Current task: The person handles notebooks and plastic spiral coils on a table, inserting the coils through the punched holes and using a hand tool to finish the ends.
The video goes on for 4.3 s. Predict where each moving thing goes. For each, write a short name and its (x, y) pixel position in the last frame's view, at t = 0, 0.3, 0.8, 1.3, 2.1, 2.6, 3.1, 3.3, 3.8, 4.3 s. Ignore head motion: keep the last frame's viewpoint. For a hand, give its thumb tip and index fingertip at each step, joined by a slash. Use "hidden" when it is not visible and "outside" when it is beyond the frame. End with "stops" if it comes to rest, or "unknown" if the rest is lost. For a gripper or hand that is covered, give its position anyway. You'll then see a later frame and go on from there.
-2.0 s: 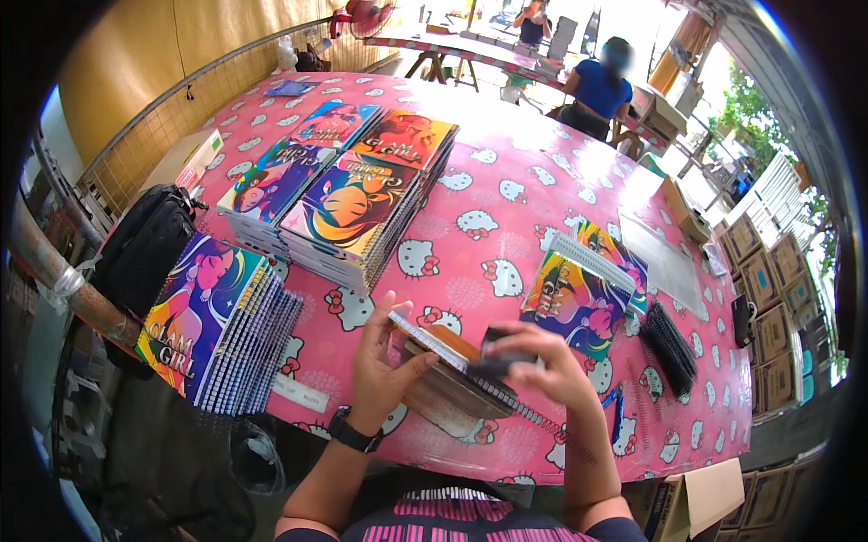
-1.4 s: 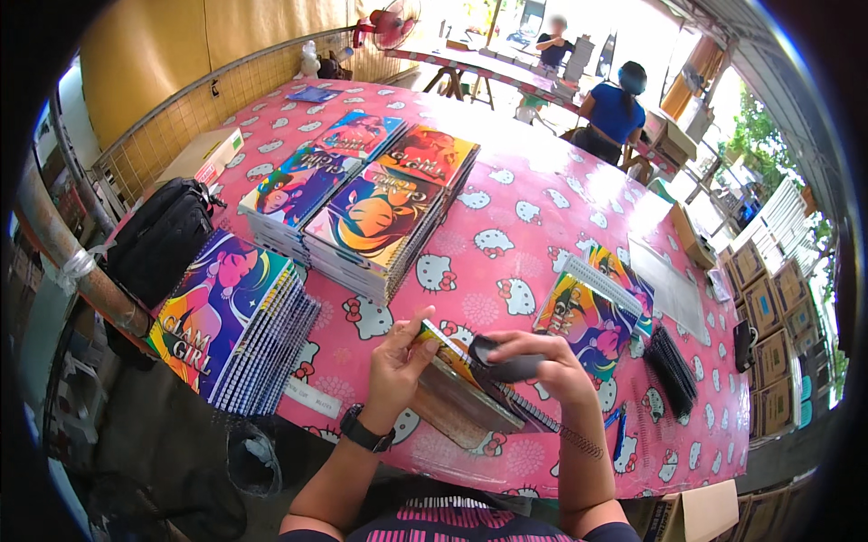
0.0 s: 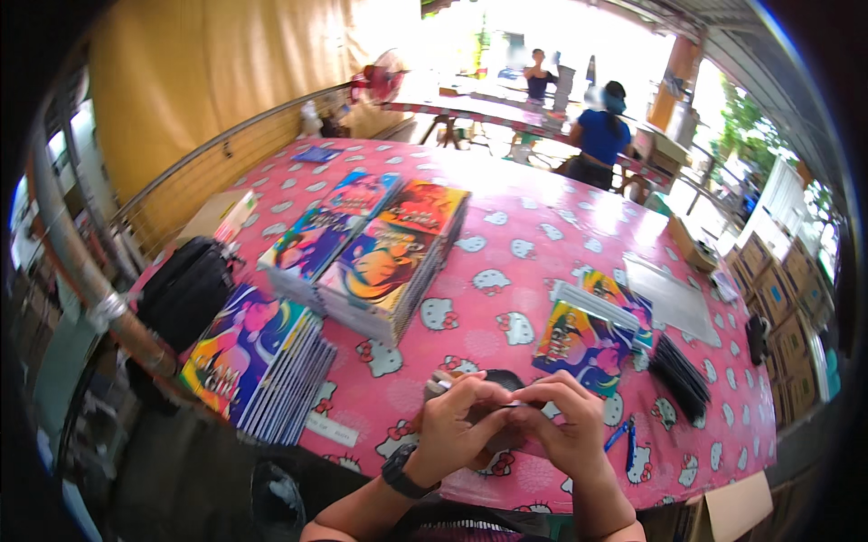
Glam Girl notebook: (499, 420) (500, 420) (231, 342) (257, 348) stops
Glam Girl notebook: (586, 344) (586, 344) (586, 344) (586, 344) (586, 358) (588, 360) (636, 343) (518, 401) (470, 424) (473, 405)
black spiral coil: (513, 404) (505, 384) (408, 381) (288, 365) stops
left hand: (510, 412)/(502, 395) (484, 395)/(481, 373) (252, 258)/(246, 267) (296, 281)/(291, 261) (488, 372)/(487, 346) (509, 366)/(506, 332) (436, 378)/(406, 340) (458, 373)/(436, 337) (419, 379)/(415, 364) (413, 369)/(408, 341)
right hand: (517, 409)/(519, 395) (522, 403)/(538, 361) (559, 394)/(562, 379) (620, 374)/(632, 369) (603, 381)/(612, 376) (608, 379)/(617, 378) (647, 380)/(658, 385) (585, 418)/(598, 414) (512, 451)/(520, 434) (505, 451)/(514, 417)

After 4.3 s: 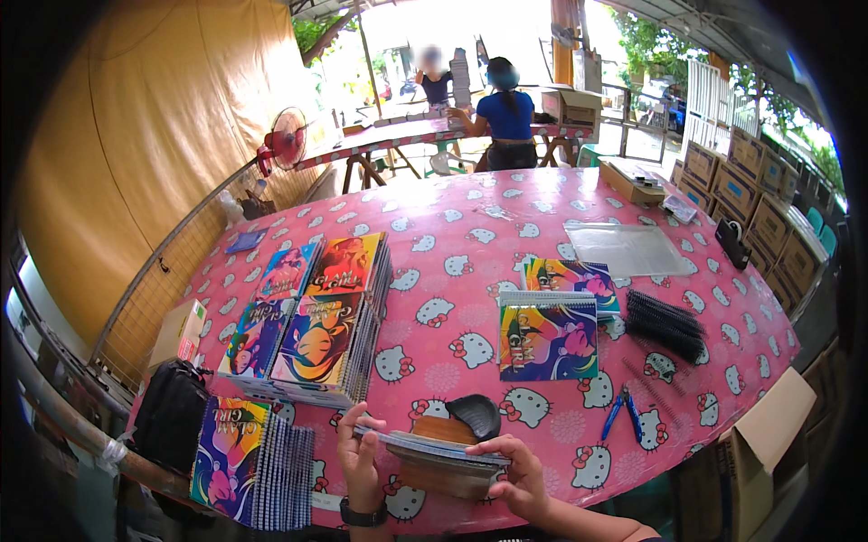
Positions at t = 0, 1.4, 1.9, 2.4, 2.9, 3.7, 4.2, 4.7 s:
black curved rubber tool: (475, 413) (475, 413) (475, 413) (475, 413) (474, 413) (533, 425) (513, 430) (499, 421)
black spiral coil: hidden (558, 448) (537, 456) (537, 456) (543, 479) (545, 476) (532, 458) (516, 462)
left hand: (370, 434)/(360, 407) (493, 462)/(507, 449) (498, 458)/(502, 453) (499, 457)/(505, 444) (521, 474)/(519, 458) (520, 469)/(518, 439) (479, 465)/(471, 436) (472, 464)/(453, 423)
right hand: (482, 482)/(482, 446) (545, 456)/(542, 443) (536, 460)/(530, 450) (534, 464)/(524, 445) (501, 437)/(482, 409) (552, 433)/(521, 418) (529, 459)/(507, 438) (507, 446)/(492, 433)

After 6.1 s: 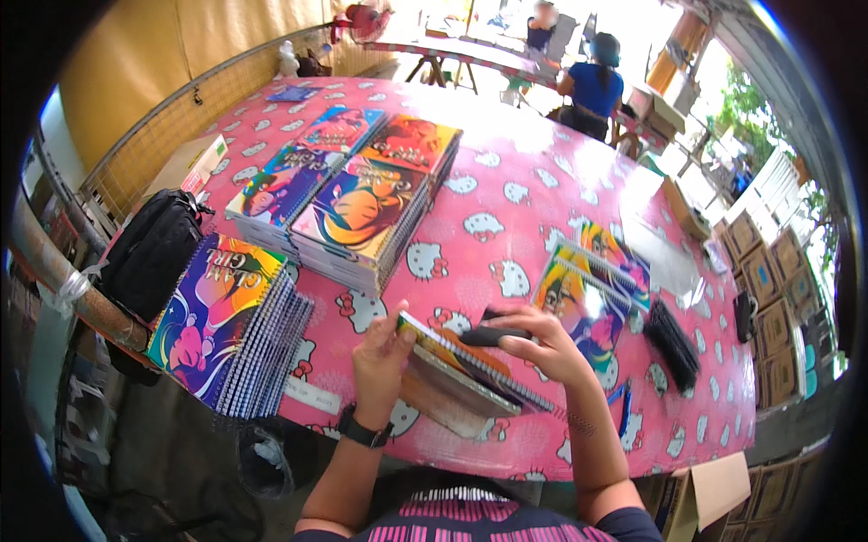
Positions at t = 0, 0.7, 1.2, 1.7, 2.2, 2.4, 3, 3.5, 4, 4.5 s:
Glam Girl notebook: (468, 366) (490, 370) (501, 389) (495, 378) (205, 316) (226, 315) (212, 317) (204, 310) stops
Glam Girl notebook: (580, 309) (580, 309) (580, 309) (580, 309) (580, 309) (580, 309) (580, 309) (580, 309) (559, 314) (597, 297)
black curved rubber tool: (494, 329) (491, 328) (529, 363) stops
black spiral coil: (509, 383) (499, 368) (507, 376) (497, 354) (256, 332) (270, 332) (262, 355) (240, 326) stops
left hand: (416, 333)/(401, 300) (437, 340)/(432, 309) (504, 382)/(504, 366) (492, 372)/(488, 342) (136, 338)/(129, 325) (150, 347)/(145, 337) (139, 350)/(153, 321) (127, 416)/(105, 396) (432, 386)/(435, 353) (498, 314)/(472, 259)
right hand: (512, 355)/(488, 336) (486, 350)/(488, 313) (513, 394)/(531, 359) (504, 384)/(507, 340) unknown

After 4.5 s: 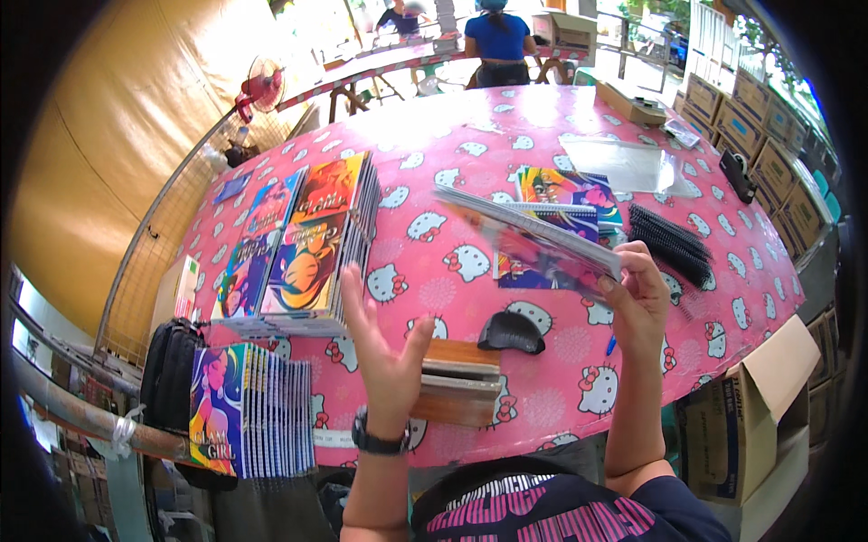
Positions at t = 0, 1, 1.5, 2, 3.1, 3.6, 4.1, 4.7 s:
Glam Girl notebook: (536, 244) (433, 380) (429, 382) (436, 377) (423, 374) (427, 374) (425, 369) (435, 373)
black curved rubber tool: (511, 332) (511, 332) (511, 332) (511, 332) (511, 332) (543, 359) (530, 378) (515, 350)
black spiral coil: hidden hidden (672, 285) (642, 272) (550, 410) (546, 402) (568, 409) (537, 391)
left hand: (419, 315)/(376, 279) (365, 366)/(354, 335) (350, 356)/(355, 332) (438, 391)/(386, 345) (515, 398)/(511, 380) (512, 393)/(505, 382) (512, 394)/(502, 375) (475, 394)/(458, 360)
right hand: (599, 281)/(606, 260) (498, 407)/(502, 363) (628, 268)/(632, 259) (637, 283)/(633, 257) (526, 351)/(513, 327) (560, 370)/(560, 338) (545, 406)/(524, 362) (533, 381)/(514, 360)

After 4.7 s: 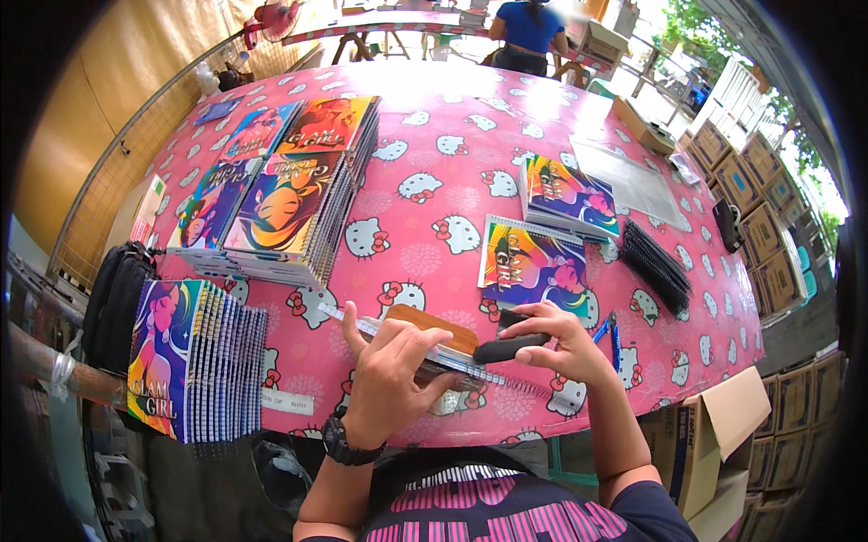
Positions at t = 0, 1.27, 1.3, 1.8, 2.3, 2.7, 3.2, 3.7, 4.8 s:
Glam Girl notebook: (414, 348) (413, 338) (414, 336) (429, 336) (431, 341) (444, 347) (442, 348) (173, 275) (161, 353)
black curved rubber tool: (510, 340) (453, 325) (441, 303) (421, 288) (409, 294) (451, 296) stops
black spiral coil: (526, 388) (490, 369) (481, 362) (450, 335) (449, 338) (453, 335) (435, 326) (280, 302) (190, 360)
left hand: (455, 379)/(447, 339) (370, 324)/(340, 283) (369, 321)/(340, 282) (364, 320)/(348, 285) (364, 318)/(349, 283) (404, 327)/(390, 302) (444, 344)/(424, 315) (153, 411)/(130, 391) (150, 537)/(131, 493)
right hand: (530, 378)/(502, 350) (452, 333)/(443, 309) (446, 329)/(440, 306) (420, 299)/(422, 286) (416, 307)/(396, 292) (440, 351)/(425, 286) (436, 351)/(430, 314) (223, 132)/(221, 101) (505, 211)/(497, 196)

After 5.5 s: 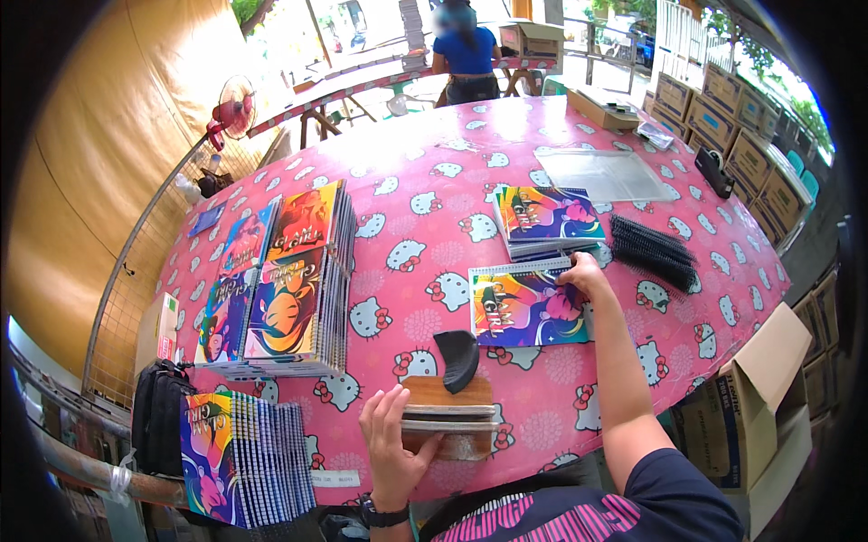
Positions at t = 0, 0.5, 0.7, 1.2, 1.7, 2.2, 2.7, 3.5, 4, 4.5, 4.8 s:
Glam Girl notebook: (526, 304) (453, 385) (432, 405) (448, 418) (432, 411) (437, 416) (438, 415) (427, 410) (412, 417) (405, 413) (397, 409)
black curved rubber tool: (457, 358) (457, 358) (457, 358) (457, 358) (457, 358) (457, 358) (457, 358) (457, 358) (457, 358) (434, 356) (430, 348)
black spiral coil: hidden hidden hidden hidden hidden hidden (635, 280) (530, 413) (536, 425) (538, 429) (544, 433)
small bunch of black coils: hidden hidden hidden hidden (652, 262) (627, 285) (617, 309) stops
left hand: (440, 435)/(408, 394) (404, 379)/(331, 335) (364, 413)/(312, 387) (353, 430)/(335, 399) (372, 408)/(360, 403) (355, 392)/(350, 369) (521, 430)/(488, 390) (515, 413)/(505, 383) (512, 431)/(509, 422) (517, 422)/(508, 409) (509, 418)/(500, 412)
right hand: (557, 282)/(566, 263) (552, 376)/(569, 358) (505, 408)/(511, 377) (535, 394)/(530, 364) (647, 270)/(647, 250) (630, 289)/(634, 282) (637, 284)/(631, 260) (538, 414)/(524, 406) (530, 421)/(502, 371) (473, 384)/(446, 351) (454, 370)/(450, 348)

